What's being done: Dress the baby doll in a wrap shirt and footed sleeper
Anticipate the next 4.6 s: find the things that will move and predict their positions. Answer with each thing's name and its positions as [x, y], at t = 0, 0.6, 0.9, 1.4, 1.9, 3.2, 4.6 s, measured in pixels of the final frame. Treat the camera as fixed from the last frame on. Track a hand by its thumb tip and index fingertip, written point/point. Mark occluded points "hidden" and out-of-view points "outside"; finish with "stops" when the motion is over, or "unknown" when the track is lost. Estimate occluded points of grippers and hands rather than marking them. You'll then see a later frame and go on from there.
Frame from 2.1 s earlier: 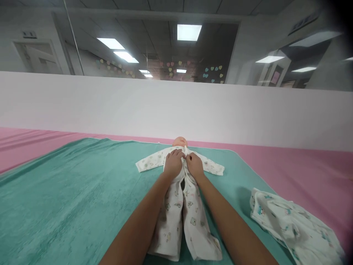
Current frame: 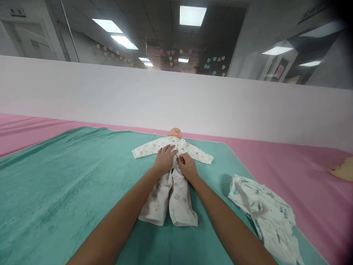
left hand: [173, 158]/[179, 152] [172, 158]/[178, 152] [172, 156]/[178, 152] [172, 156]/[177, 153] [171, 157]/[176, 153] [162, 151]/[162, 148] [128, 153]/[128, 151]
right hand: [180, 158]/[180, 161] [178, 157]/[178, 158] [179, 156]/[177, 157] [180, 156]/[178, 158] [180, 157]/[179, 158] [181, 154]/[182, 154] [215, 152]/[214, 156]

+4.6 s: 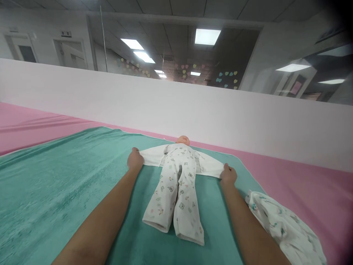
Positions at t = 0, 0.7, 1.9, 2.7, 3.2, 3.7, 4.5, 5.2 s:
white printed wrap shirt: [190, 152] [192, 153] [194, 156] [166, 162] [165, 164] [163, 165] [207, 170] [207, 169]
left hand: [138, 154]/[139, 151] [164, 159]/[166, 153] [159, 155]/[158, 152] [149, 155]/[149, 154] [158, 158]/[160, 151] [154, 157]/[155, 156] [169, 154]/[173, 146] [193, 165]/[197, 160]
right hand: [226, 162]/[224, 167] [165, 151]/[164, 149] [163, 159]/[158, 154] [170, 153]/[172, 149] [164, 157]/[165, 152] [188, 152]/[186, 149] [224, 167]/[225, 171] [229, 169]/[227, 170]

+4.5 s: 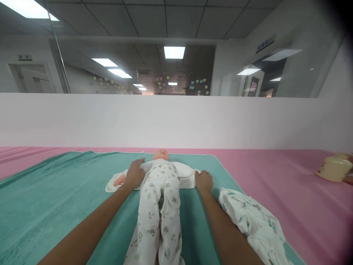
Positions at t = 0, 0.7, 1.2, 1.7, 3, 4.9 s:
baby doll with white body: [161, 169] [155, 171] [152, 170] [134, 171] [151, 178] [151, 178]
white printed wrap shirt: [185, 177] [183, 177] [184, 177] [177, 179] [182, 178] [182, 178]
white printed baby pants: [159, 206] [159, 206] [159, 206] [159, 206] [142, 210] outside
left hand: [140, 170]/[145, 160] [167, 177]/[172, 170] [173, 175]/[176, 172] [151, 164]/[156, 160] [130, 188]/[134, 179] outside/[139, 264]
right hand: [198, 171]/[201, 174] [203, 172]/[203, 173] [206, 169]/[205, 172] [211, 170]/[210, 171] [161, 179]/[162, 173] outside

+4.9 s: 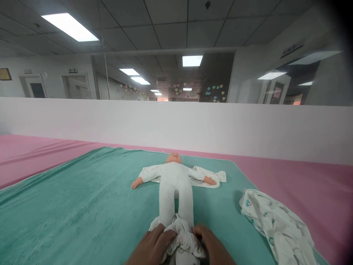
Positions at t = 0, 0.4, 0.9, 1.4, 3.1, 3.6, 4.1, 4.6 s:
baby doll with white body: [175, 174] [175, 174] [175, 174] [175, 174] hidden [110, 162] [99, 164] [103, 166]
white printed baby pants: [180, 240] [168, 234] [152, 226] [131, 217] hidden [136, 213] stops

